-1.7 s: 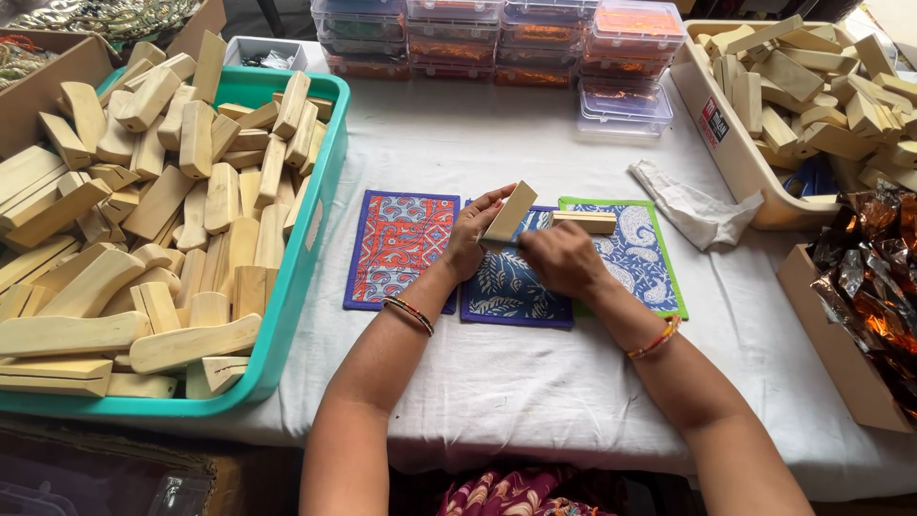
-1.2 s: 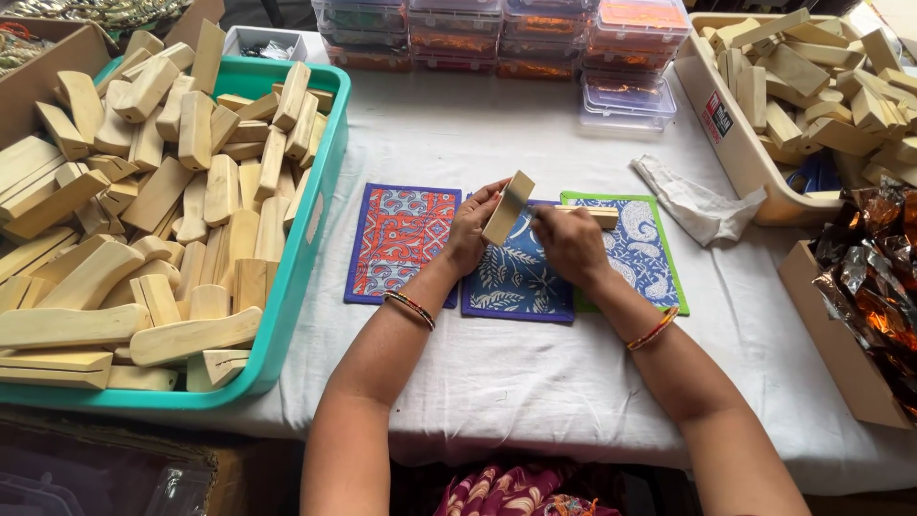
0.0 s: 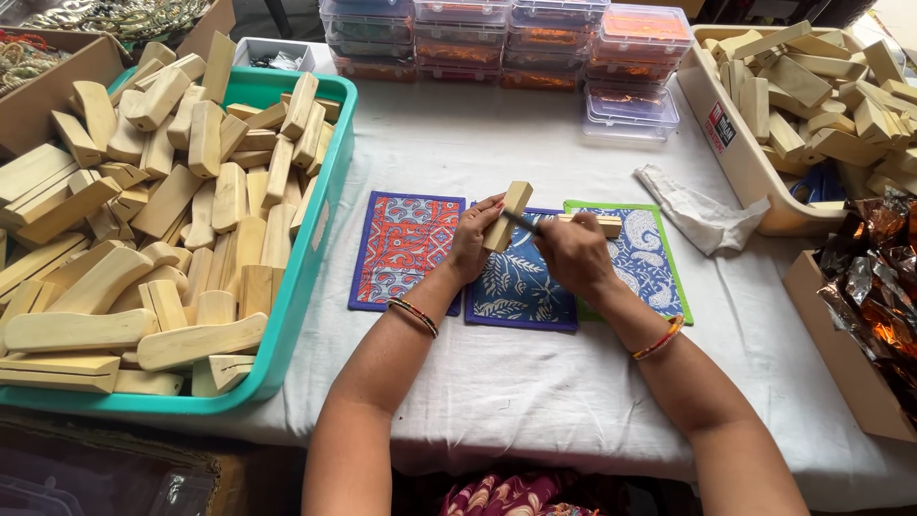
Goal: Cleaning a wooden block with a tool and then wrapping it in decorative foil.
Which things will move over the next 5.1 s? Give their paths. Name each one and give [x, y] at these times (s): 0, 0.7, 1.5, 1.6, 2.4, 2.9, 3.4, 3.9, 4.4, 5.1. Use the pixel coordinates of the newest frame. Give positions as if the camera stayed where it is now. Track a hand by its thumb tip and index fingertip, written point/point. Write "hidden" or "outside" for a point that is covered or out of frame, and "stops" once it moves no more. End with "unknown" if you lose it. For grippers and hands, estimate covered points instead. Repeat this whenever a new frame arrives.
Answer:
flat dark metal file: [523, 224] [521, 212] [524, 211] [507, 248] [514, 232] [513, 253] [538, 214] [543, 204] [522, 215] [521, 212]
right hand: [531, 237]/[540, 237] [527, 230]/[536, 233] [529, 230]/[538, 222] [517, 258]/[526, 251] [523, 250]/[528, 239] [520, 260]/[527, 257] [545, 232]/[549, 231] [544, 221]/[549, 219] [530, 234]/[537, 229] [528, 231]/[534, 225]

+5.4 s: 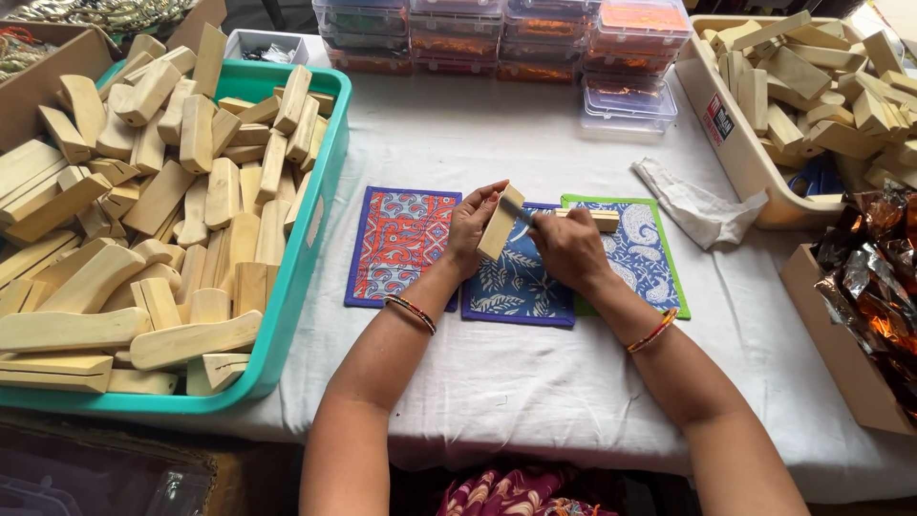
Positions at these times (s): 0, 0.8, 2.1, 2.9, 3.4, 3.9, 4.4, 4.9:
pale slotted wooden block: [502, 222] [503, 222] hidden [528, 216] stops
pale slotted wooden block: [593, 219] [593, 219] [540, 217] [526, 205] [493, 185] [505, 204] stops
flat dark metal file: [519, 212] [505, 241] [558, 181] [534, 213] [514, 237] [518, 208] [516, 211] [513, 218]
left hand: [494, 191]/[508, 181] [497, 192]/[510, 181] [534, 237]/[531, 200] [506, 189]/[531, 189] [484, 183]/[490, 158] [494, 192]/[510, 177] [499, 195]/[516, 182] [501, 197]/[517, 186]
right hand: [526, 229]/[535, 228] [516, 251]/[520, 238] [560, 201]/[554, 202] [537, 228]/[544, 217] [524, 251]/[528, 245] [525, 228]/[533, 227] stops

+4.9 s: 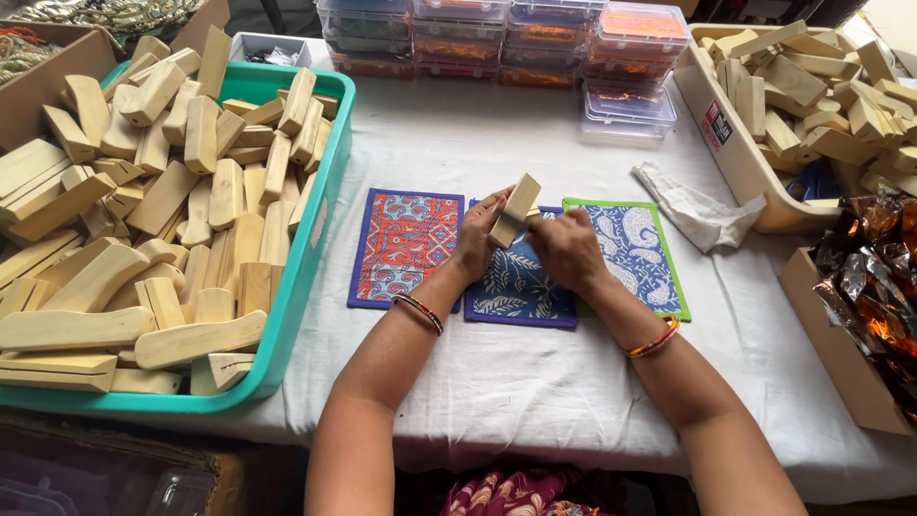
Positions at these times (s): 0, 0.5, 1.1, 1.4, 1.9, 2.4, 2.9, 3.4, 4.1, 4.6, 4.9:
flat dark metal file: [516, 222] [526, 209] [518, 229] [504, 243] [504, 244] [507, 241] [505, 241] [507, 235] [524, 212] [541, 204] [525, 223]
right hand: [524, 236]/[532, 231] [532, 226]/[539, 223] [528, 246]/[535, 240] [517, 258]/[525, 244] [517, 259]/[523, 244] [519, 254]/[525, 243] [519, 252]/[526, 243] [521, 247]/[528, 239] [536, 231]/[542, 220] [544, 219]/[553, 214] [533, 238]/[539, 234]

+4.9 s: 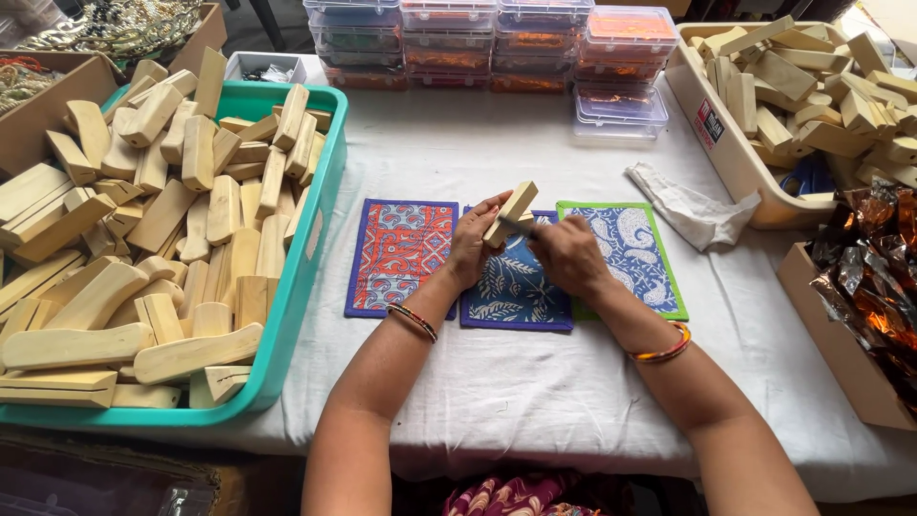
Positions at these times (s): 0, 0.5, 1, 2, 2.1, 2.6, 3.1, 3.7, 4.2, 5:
flat dark metal file: [517, 228] [508, 233] [511, 234] [515, 224] [530, 214] [514, 223] [515, 227] [507, 244] [508, 244] [537, 202]
right hand: [526, 243]/[532, 238] [520, 249]/[528, 242] [520, 250]/[529, 241] [524, 239]/[534, 237] [533, 230]/[544, 229] [524, 239]/[532, 234] [523, 241]/[531, 235] [520, 258]/[524, 245] [520, 257]/[528, 244] [544, 223]/[548, 218]

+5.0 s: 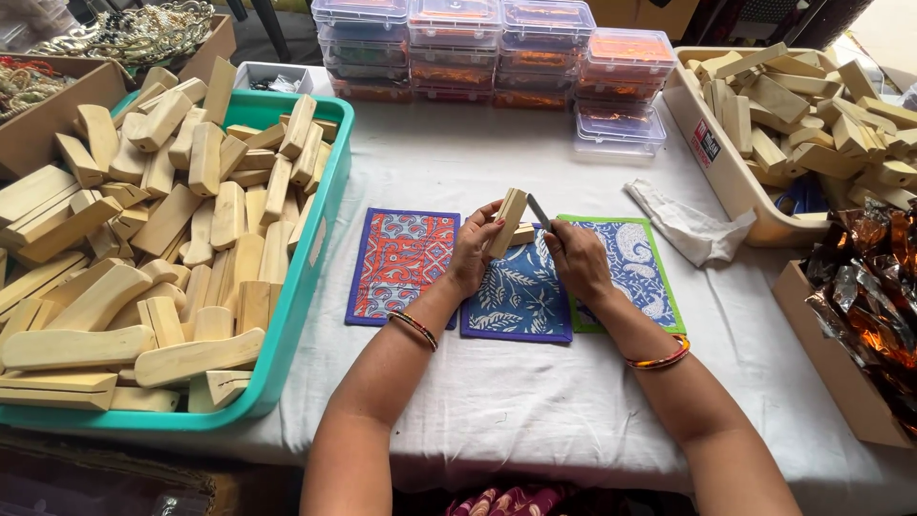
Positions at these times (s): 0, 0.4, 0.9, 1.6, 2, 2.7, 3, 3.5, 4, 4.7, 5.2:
flat dark metal file: [540, 214] [521, 234] [513, 249] [530, 226] [539, 211] [516, 239] [536, 214] [537, 213] [537, 218] [541, 216] [530, 221]
left hand: [504, 221]/[505, 202] [503, 220]/[519, 221] [497, 214]/[510, 200] [501, 217]/[516, 207] stops
right hand: [546, 234]/[550, 229] [531, 250]/[541, 248] [526, 262]/[535, 257] [535, 249]/[542, 246] [542, 230]/[549, 228] [528, 250]/[532, 243] [540, 231]/[546, 226] [540, 229]/[546, 224] [542, 232]/[547, 230] [547, 232]/[552, 231] [538, 236]/[546, 235]

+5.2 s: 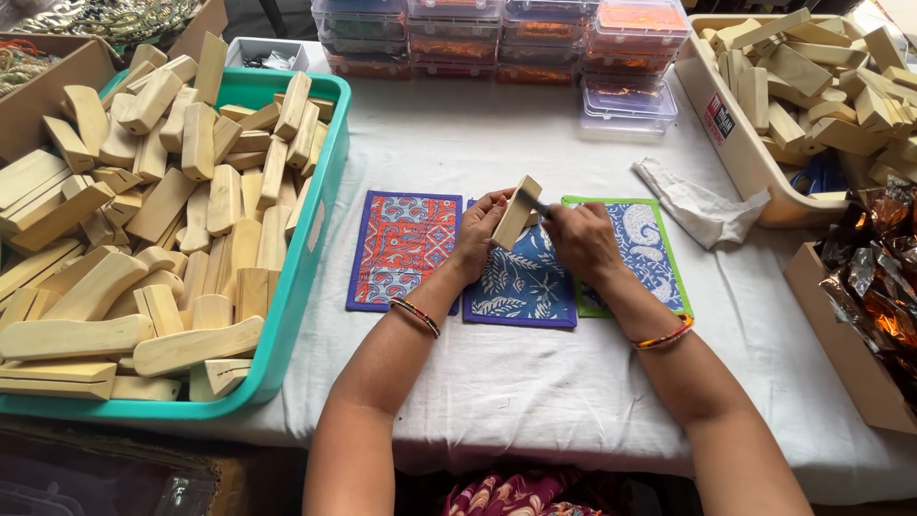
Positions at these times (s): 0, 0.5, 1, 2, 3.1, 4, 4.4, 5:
flat dark metal file: [534, 204] [536, 201] [565, 187] [510, 238] [546, 198] [524, 221] [523, 224] [542, 206]
left hand: [503, 197]/[518, 191] [503, 196]/[517, 188] [487, 188]/[516, 186] [503, 203]/[518, 183] [531, 227]/[525, 193] [514, 235]/[515, 221] [513, 231]/[514, 218] [511, 224]/[514, 175]
right hand: [542, 220]/[550, 219] [544, 218]/[553, 216] [569, 206]/[573, 209] [522, 250]/[531, 239] [554, 221]/[548, 217] [533, 239]/[537, 233] [533, 242]/[538, 235] [547, 225]/[552, 216]

